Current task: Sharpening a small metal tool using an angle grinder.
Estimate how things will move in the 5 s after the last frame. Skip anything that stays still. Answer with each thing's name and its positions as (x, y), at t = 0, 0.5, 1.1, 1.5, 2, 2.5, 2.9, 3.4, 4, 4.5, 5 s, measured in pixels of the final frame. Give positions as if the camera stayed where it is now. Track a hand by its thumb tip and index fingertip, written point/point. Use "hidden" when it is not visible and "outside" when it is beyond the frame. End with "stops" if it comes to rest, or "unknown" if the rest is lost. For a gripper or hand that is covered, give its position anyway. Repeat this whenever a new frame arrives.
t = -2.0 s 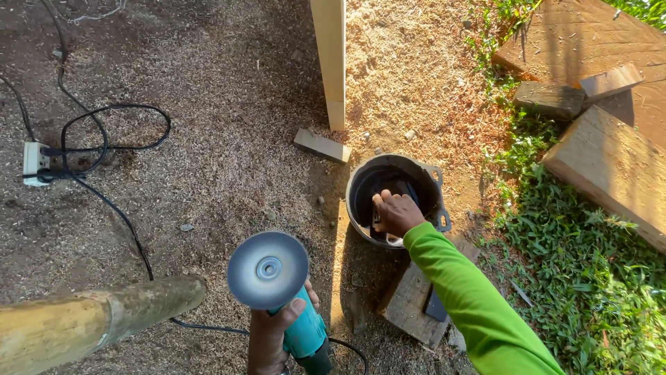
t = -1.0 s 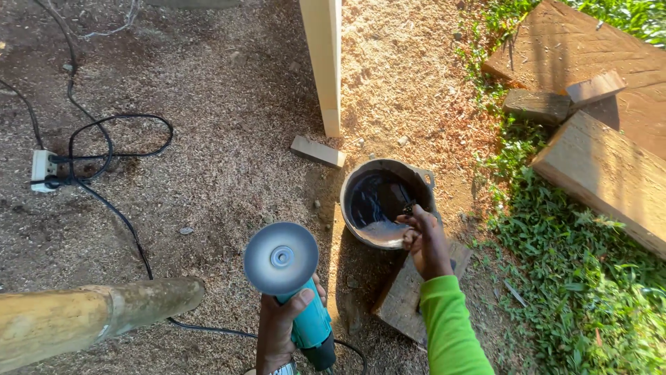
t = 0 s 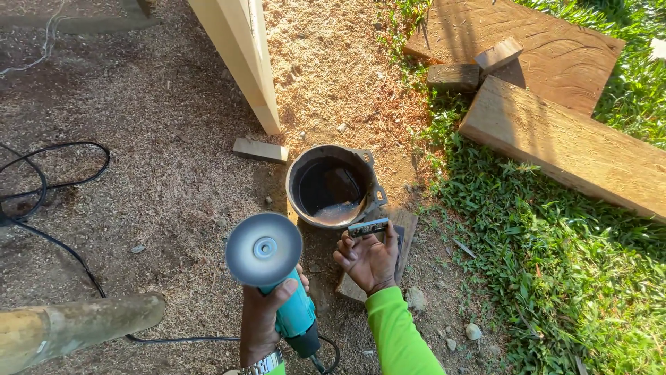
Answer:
slotted metal planer blade: (368, 227) (364, 229) (363, 227) (334, 240) (303, 259) (301, 259) (301, 259) (303, 257) (305, 255) (308, 253) (313, 248)
left hand: (294, 281)/(289, 256) (297, 280)/(283, 253) (299, 278)/(279, 249) (297, 278)/(280, 251) (299, 281)/(274, 254) stops
right hand: (390, 220)/(357, 229) (390, 220)/(350, 234) (394, 220)/(349, 232) (329, 261)/(336, 223) (294, 289)/(314, 232) (293, 288)/(314, 235) (292, 288)/(314, 235) (293, 287)/(315, 234) (297, 284)/(319, 234) (298, 281)/(322, 232) (303, 274)/(325, 228)

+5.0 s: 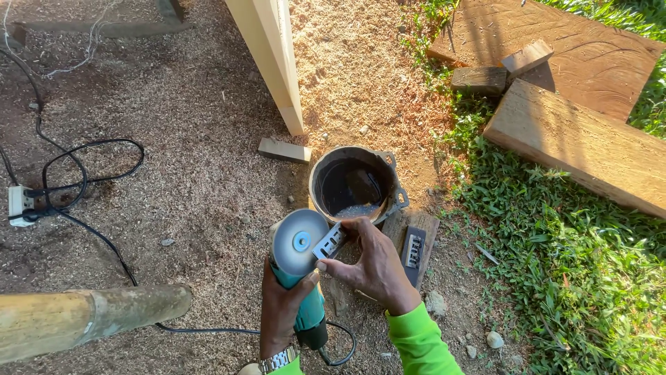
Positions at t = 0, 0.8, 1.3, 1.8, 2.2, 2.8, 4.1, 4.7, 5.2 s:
slotted metal planer blade: (331, 242) (327, 248) (318, 251) (316, 253) (320, 250) (325, 245) (337, 233) (343, 228) (346, 228)
right hand: (320, 266)/(343, 223) (317, 276)/(339, 226) (309, 280)/(335, 230) (307, 283)/(335, 231) (310, 280)/(337, 231) (314, 271)/(341, 228) (324, 255)/(354, 216) (328, 250)/(360, 217) (332, 250)/(362, 215)

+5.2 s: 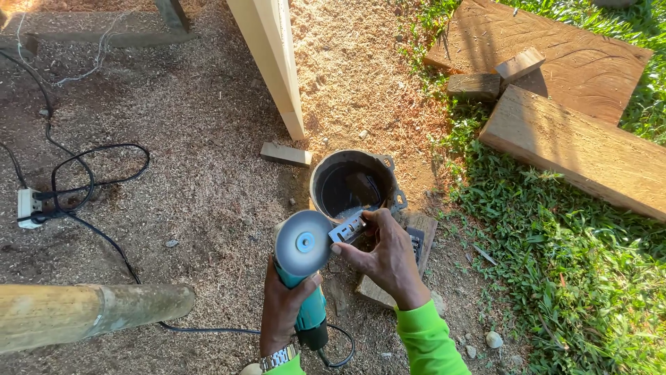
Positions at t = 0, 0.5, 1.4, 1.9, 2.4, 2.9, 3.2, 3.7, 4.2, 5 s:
slotted metal planer blade: (349, 228) (314, 253) (313, 253) (320, 249) (328, 244) (335, 239) (339, 236) (334, 245) (317, 257) (320, 254)
right hand: (335, 250)/(364, 216) (305, 283)/(333, 230) (305, 283)/(335, 235) (310, 278)/(339, 231) (317, 269)/(345, 228) (325, 262)/(352, 223) (327, 258)/(356, 221) (324, 272)/(350, 222) (309, 288)/(334, 234) (312, 284)/(339, 235)

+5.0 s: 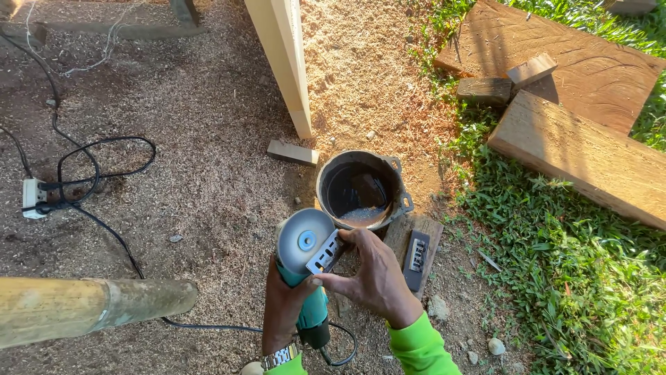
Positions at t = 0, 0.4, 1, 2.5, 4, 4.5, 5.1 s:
teal angle grinder: (305, 275) (305, 276) (306, 278) (311, 276) (290, 273) (295, 267) (298, 268)
slotted metal planer blade: (325, 253) (330, 248) (341, 241) (388, 237) (397, 214) (348, 234) (297, 263)
left hand: (318, 276)/(299, 246) (321, 274)/(300, 244) (322, 278)/(301, 245) (325, 276)/(305, 239) (284, 272)/(309, 248) (306, 263)/(318, 255) (310, 266)/(308, 249)
right hand: (316, 282)/(344, 234) (322, 276)/(349, 234) (329, 264)/(356, 227) (412, 228)/(374, 236) (420, 227)/(381, 200) (338, 262)/(357, 212) (291, 293)/(310, 237)

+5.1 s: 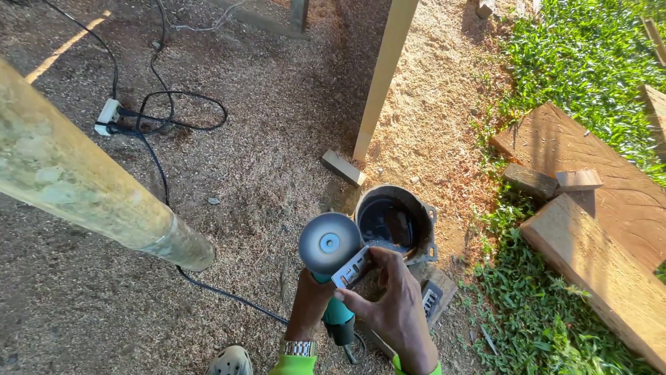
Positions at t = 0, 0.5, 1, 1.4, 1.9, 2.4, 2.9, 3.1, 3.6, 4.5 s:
slotted metal planer blade: (353, 268) (351, 269) (353, 268) (355, 267) (361, 265) (367, 264) (374, 260) (377, 259) (383, 258) (357, 271)
right hand: (338, 293)/(372, 250) (337, 295)/(371, 249) (338, 294)/(373, 249) (340, 292)/(374, 247) (345, 289)/(379, 247) (351, 285)/(383, 247) (357, 280)/(389, 248) (359, 279)/(392, 248) (366, 275)/(400, 247) (344, 299)/(377, 249)

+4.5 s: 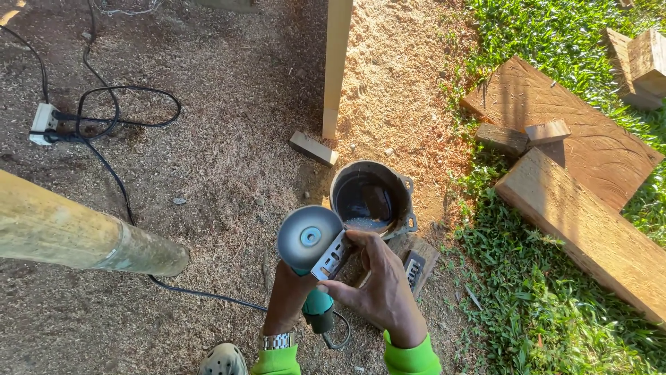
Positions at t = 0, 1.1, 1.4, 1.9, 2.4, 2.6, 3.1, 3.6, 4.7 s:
slotted metal planer blade: (331, 256) (337, 252) (340, 250) (349, 245) (355, 242) (358, 240) (366, 237) (373, 233) (338, 252)
left hand: (326, 267)/(321, 247) (326, 274)/(321, 251) (327, 272)/(321, 247) (335, 273)/(329, 252) (334, 275)/(333, 258) (335, 276)/(333, 255) (335, 276)/(331, 256) (337, 276)/(332, 256) (327, 266)/(321, 246)
right hand: (321, 286)/(349, 230) (322, 281)/(352, 229) (326, 278)/(358, 228) (336, 268)/(364, 227) (341, 264)/(371, 226) (344, 263)/(374, 225) (352, 256)/(382, 223) (359, 250)/(391, 221) (325, 280)/(357, 231)

